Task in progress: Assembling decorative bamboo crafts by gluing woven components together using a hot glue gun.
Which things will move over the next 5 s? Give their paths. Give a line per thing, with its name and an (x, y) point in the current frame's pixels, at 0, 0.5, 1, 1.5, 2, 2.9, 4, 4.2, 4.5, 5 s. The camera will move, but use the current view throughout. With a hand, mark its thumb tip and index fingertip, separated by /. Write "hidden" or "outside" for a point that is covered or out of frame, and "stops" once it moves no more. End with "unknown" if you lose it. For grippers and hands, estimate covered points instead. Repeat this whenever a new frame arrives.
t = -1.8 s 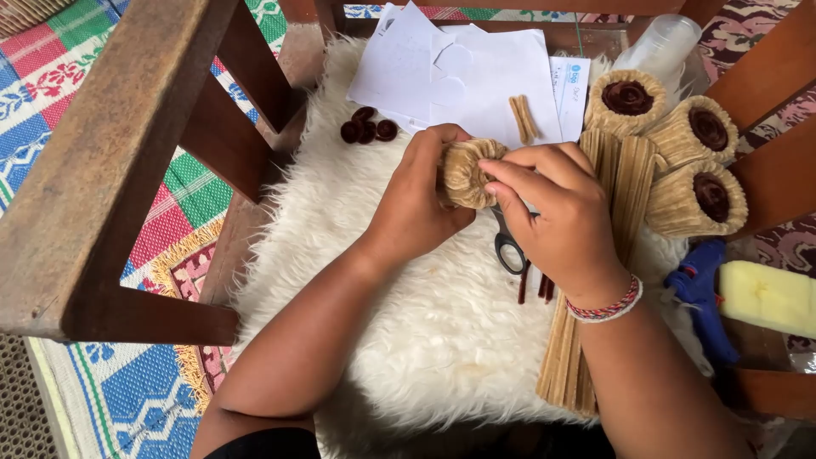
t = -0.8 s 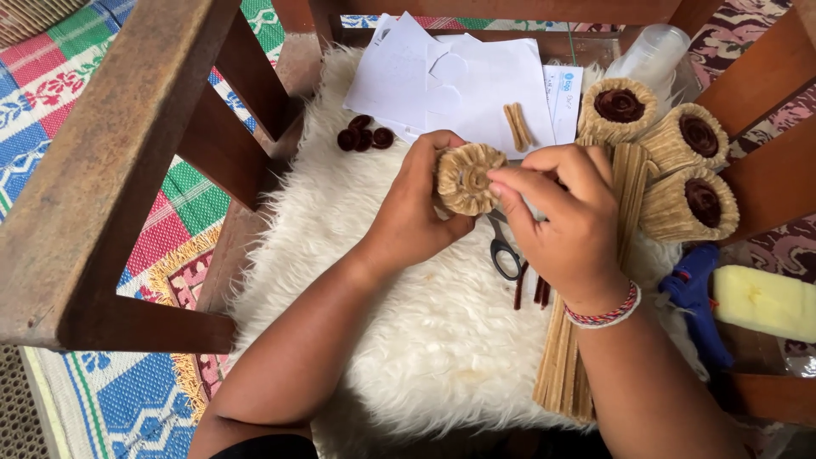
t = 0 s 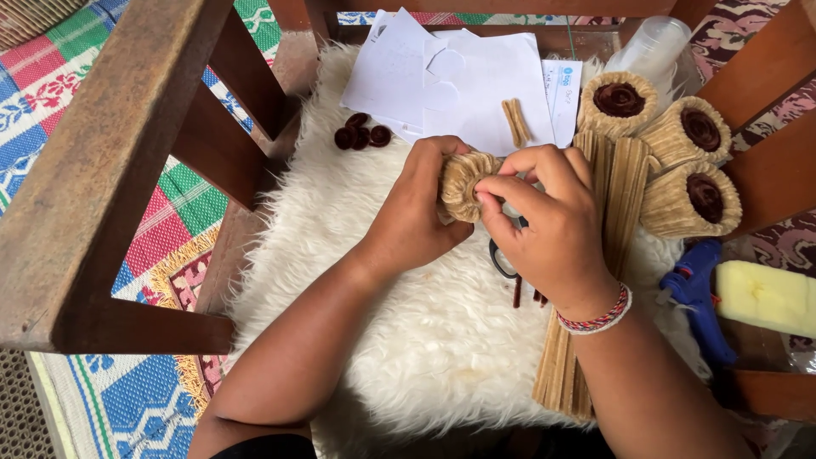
tan ribbed woven cup without dark center: (469, 185) (459, 164) (454, 185) (452, 200) (453, 198) (460, 210) (461, 201) (460, 200) (445, 185) (433, 174)
left hand: (463, 217)/(463, 149) (464, 199)/(451, 113) (485, 229)/(463, 148) (474, 222)/(472, 163) (473, 221)/(471, 161) (488, 217)/(482, 175) (490, 205)/(478, 165) (483, 200)/(474, 166) (487, 203)/(455, 147) (456, 185)/(448, 138)
right hand: (490, 183)/(484, 189) (495, 186)/(497, 132) (473, 197)/(479, 164) (464, 209)/(465, 169) (465, 211)/(459, 182) (457, 204)/(467, 192) (458, 199)/(470, 187) (460, 198)/(470, 187) (444, 245)/(461, 153) (421, 279)/(418, 179)

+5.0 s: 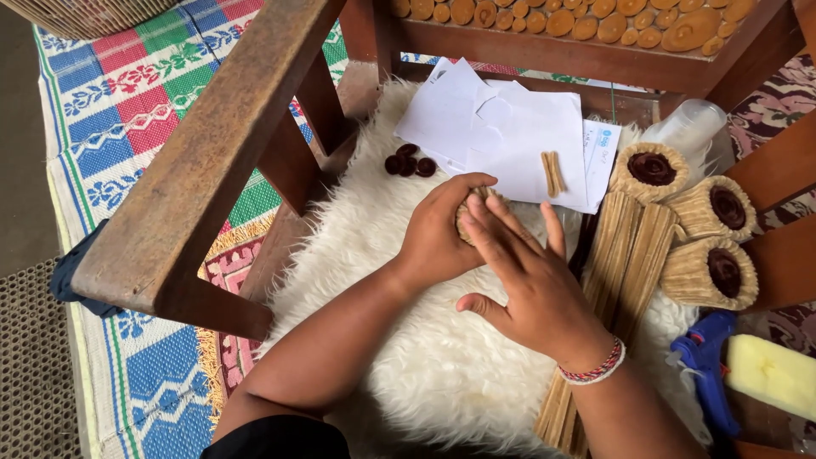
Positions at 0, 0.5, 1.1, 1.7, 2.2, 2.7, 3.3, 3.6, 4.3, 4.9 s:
tan ribbed woven cup without dark center: (477, 214) (486, 221) (479, 228) (478, 221) (476, 227) (457, 202) (472, 218) (477, 227) (492, 221) (501, 221)
left hand: (495, 225)/(494, 184) (506, 242)/(496, 194) (513, 241)/(497, 200) (509, 252)/(492, 195) (480, 196)/(496, 195) (444, 171)/(474, 183) (462, 180)/(483, 195) (470, 185)/(491, 202) (506, 253)/(478, 165) (507, 244)/(505, 188)
right hand: (454, 304)/(465, 218) (518, 269)/(575, 183) (458, 303)/(502, 192) outside/(768, 245) (544, 343)/(548, 315) (552, 348)/(547, 319) (551, 344)/(545, 316) (550, 345)/(544, 316) (549, 338)/(545, 311) (547, 339)/(545, 309)

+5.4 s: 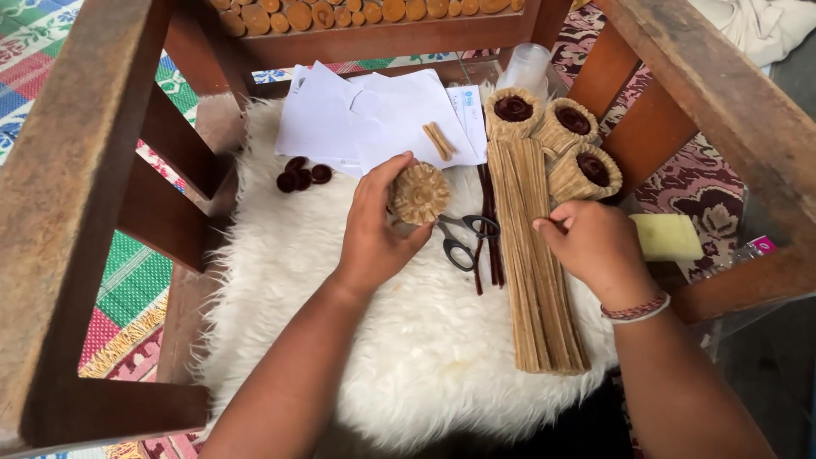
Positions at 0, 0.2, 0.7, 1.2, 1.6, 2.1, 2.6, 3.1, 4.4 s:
tan ribbed woven cup without dark center: (420, 194) (418, 193) (415, 193) (410, 192) (413, 196) (415, 197) (420, 199) (388, 177) (396, 181)
blue hot glue gun: (608, 249) (608, 249) (608, 249) (608, 249) (608, 238) (694, 251) (749, 208) (617, 76) (454, 164)
left hand: (427, 222)/(406, 155) (429, 222)/(404, 154) (426, 223)/(403, 149) (422, 217)/(396, 153) (425, 225)/(399, 153) (426, 224)/(401, 154) (426, 228)/(416, 172) (399, 208)/(378, 151) (406, 205)/(381, 151)
right hand: (538, 227)/(552, 221) (546, 223)/(552, 222) (542, 198)/(550, 200) (679, 237)/(664, 231) (606, 273)/(634, 250) (663, 293)/(687, 255) (679, 237)/(705, 209) (650, 12)/(610, 64) (443, 186)/(436, 178)

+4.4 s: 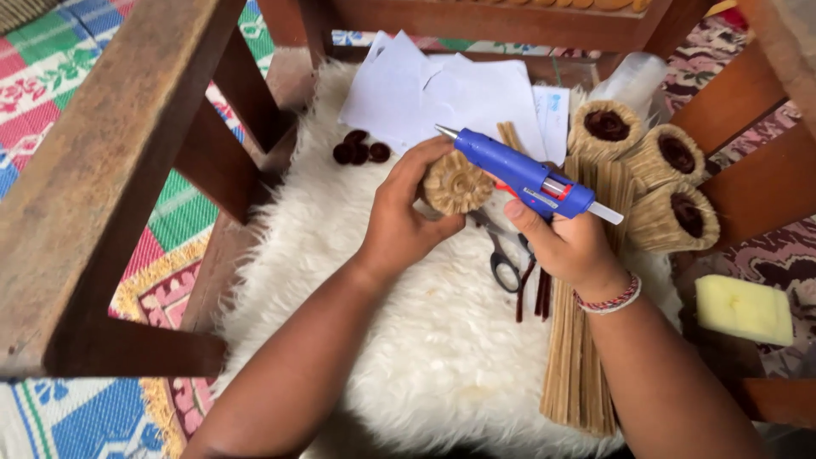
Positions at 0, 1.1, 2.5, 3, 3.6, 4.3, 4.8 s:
tan ribbed woven cup without dark center: (456, 182) (433, 178) (424, 168) (425, 169) (425, 169) (425, 166) (421, 163)
blue hot glue gun: (525, 179) (556, 170) (537, 189) (537, 187) (535, 186) (540, 184) (549, 179)
left hand: (460, 209)/(449, 147) (458, 211)/(408, 123) (439, 203)/(433, 134) (443, 208)/(431, 132) (442, 208)/(430, 132) (441, 208)/(429, 132) (436, 202)/(423, 129)
right hand: (507, 200)/(502, 189) (531, 195)/(520, 176) (518, 208)/(515, 221) (517, 209)/(518, 227) (513, 209)/(517, 229) (518, 207)/(521, 228) (525, 200)/(523, 212)

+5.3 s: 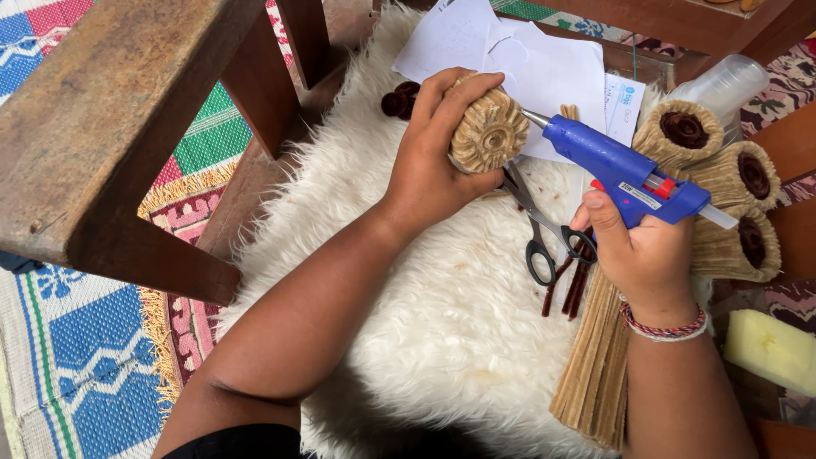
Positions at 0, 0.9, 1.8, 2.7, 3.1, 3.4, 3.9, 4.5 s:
tan ribbed woven cup without dark center: (487, 126) (484, 121) (478, 112) (476, 106) (479, 108) (480, 111) (485, 113) (489, 113)
blue hot glue gun: (625, 170) (626, 172) (620, 178) (607, 187) (602, 191) (597, 193) stops
left hand: (493, 175)/(498, 82) (492, 167)/(481, 70) (488, 158)/(469, 64) (487, 151)/(464, 60) (484, 152)/(467, 61) (479, 153)/(469, 60) (480, 156)/(473, 75) (474, 150)/(487, 79)
right hand: (593, 187)/(585, 207) (595, 190)/(584, 220) (586, 196)/(583, 217) (579, 209)/(579, 215) (575, 214)/(576, 205) stops

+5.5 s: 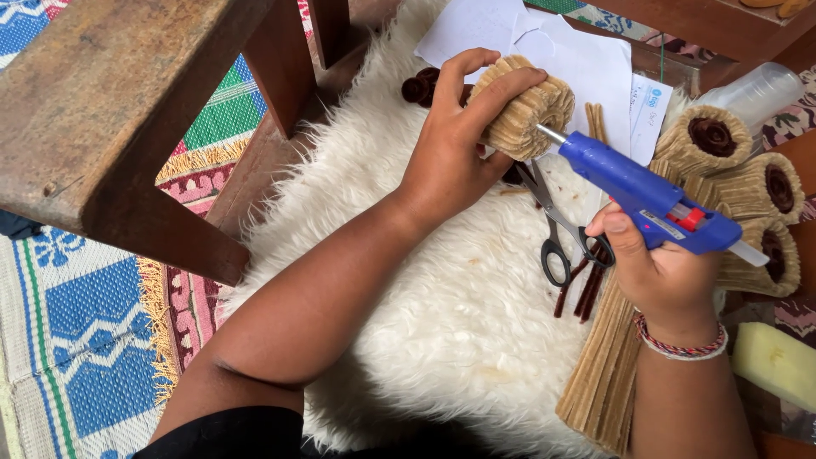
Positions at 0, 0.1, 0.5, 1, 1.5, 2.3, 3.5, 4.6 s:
blue hot glue gun: (648, 194) (639, 196) (645, 194) (646, 193) (657, 191) (673, 188) (684, 183) (681, 182)
left hand: (510, 138)/(537, 77) (513, 137)/(538, 79) (499, 147)/(540, 84) (505, 144)/(541, 85) (510, 147)/(545, 89) (503, 149)/(544, 85) (523, 146)/(535, 76) (520, 151)/(538, 77)
right hand: (615, 210)/(602, 222) (605, 213)/(599, 213) (611, 210)/(597, 225) (613, 208)/(606, 214) (619, 204)/(609, 215) (634, 199)/(616, 218) (647, 197)/(628, 206) (645, 197)/(624, 210)

